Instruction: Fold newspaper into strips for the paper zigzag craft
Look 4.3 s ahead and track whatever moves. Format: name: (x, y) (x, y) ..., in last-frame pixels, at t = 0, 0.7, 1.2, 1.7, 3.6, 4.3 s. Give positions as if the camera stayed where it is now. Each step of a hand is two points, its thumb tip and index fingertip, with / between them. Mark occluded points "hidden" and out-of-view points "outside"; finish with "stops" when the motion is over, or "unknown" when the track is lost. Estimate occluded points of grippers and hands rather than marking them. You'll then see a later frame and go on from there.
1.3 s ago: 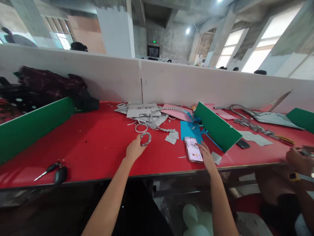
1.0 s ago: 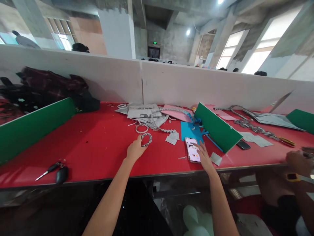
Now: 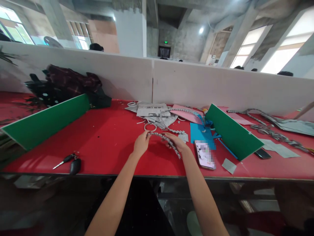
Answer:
zigzag folded paper strip: (166, 139) (161, 147) (122, 138) stops
folded newspaper with black headline: (152, 109) (152, 109) (152, 109) (152, 109) (147, 108) (147, 105)
left hand: (150, 135)/(152, 132) (148, 139)/(150, 129) (139, 136)/(130, 130) (150, 140)/(144, 135) (151, 144)/(147, 137) (151, 144)/(147, 137)
right hand: (165, 135)/(161, 134) (159, 147)/(155, 141) (174, 136)/(177, 130) (176, 138)/(178, 132) (159, 114)/(158, 111) (161, 106)/(158, 105)

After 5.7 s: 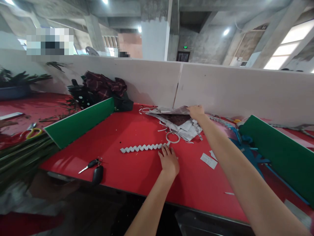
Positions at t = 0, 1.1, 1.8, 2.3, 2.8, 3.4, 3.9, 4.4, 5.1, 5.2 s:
zigzag folded paper strip: (145, 147) (145, 147) (145, 147) (141, 147) (132, 147) stops
folded newspaper with black headline: (173, 110) (176, 116) (176, 116) (176, 116) (176, 116) (170, 108) (174, 116) (173, 115) (170, 117) (169, 117)
right hand: (191, 111)/(187, 110) (186, 131)/(188, 129) (187, 127)/(187, 128) (189, 126)/(188, 126) (174, 129)/(174, 129) (184, 105)/(184, 106) (174, 127)/(177, 127) (179, 121)/(178, 120) (171, 124)/(173, 124) (171, 126)/(174, 126)

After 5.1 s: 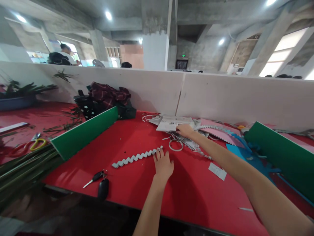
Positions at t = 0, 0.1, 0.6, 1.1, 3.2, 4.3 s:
folded newspaper with black headline: (174, 125) (174, 125) (174, 127) (174, 124) (199, 123) (199, 123)
folded newspaper with red masthead: hidden hidden hidden hidden (170, 121) (182, 131)
left hand: (171, 161)/(167, 152) (171, 161)/(166, 152) (171, 161)/(166, 151) (174, 162)/(169, 153) (172, 163)/(167, 154) (180, 149)/(174, 140)
right hand: (176, 131)/(177, 131) (176, 134)/(179, 133) (177, 137)/(177, 137) (177, 132)/(177, 132) (175, 126)/(175, 127) (204, 156)/(196, 150)

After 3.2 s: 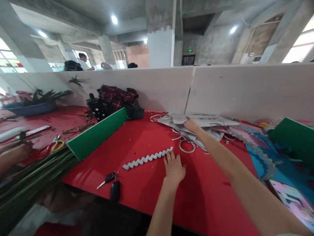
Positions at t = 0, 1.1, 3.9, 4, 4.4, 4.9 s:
folded newspaper with red masthead: (180, 119) (197, 132) (206, 166) (217, 167) (224, 186) (214, 175)
left hand: (184, 165)/(178, 155) (194, 152)/(186, 141) unknown
right hand: (186, 125)/(185, 126) (228, 163)/(216, 155) (218, 203)/(235, 213) (234, 202)/(251, 214) (251, 198)/(266, 208) (210, 167)/(206, 166)

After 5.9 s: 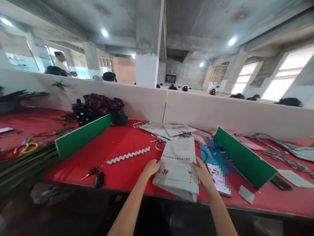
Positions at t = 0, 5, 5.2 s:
folded newspaper with red masthead: (178, 166) (182, 127) (182, 127)
left hand: (164, 162)/(161, 165) (164, 141)/(162, 143) (163, 142)/(162, 143)
right hand: (191, 163)/(190, 156) (165, 137)/(165, 138) (160, 125)/(160, 124)

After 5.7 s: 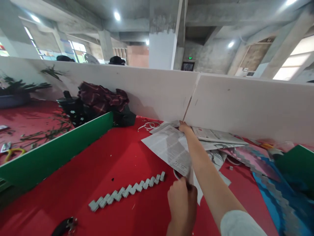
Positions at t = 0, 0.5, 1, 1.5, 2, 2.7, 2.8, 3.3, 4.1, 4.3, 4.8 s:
single newspaper sheet: (169, 148) (181, 151) (201, 206) outside outside (191, 231) (190, 228) (192, 231) (192, 231) (192, 231) (188, 231)
left hand: (191, 187)/(190, 192) (194, 179)/(193, 187) outside outside outside outside outside outside outside outside outside

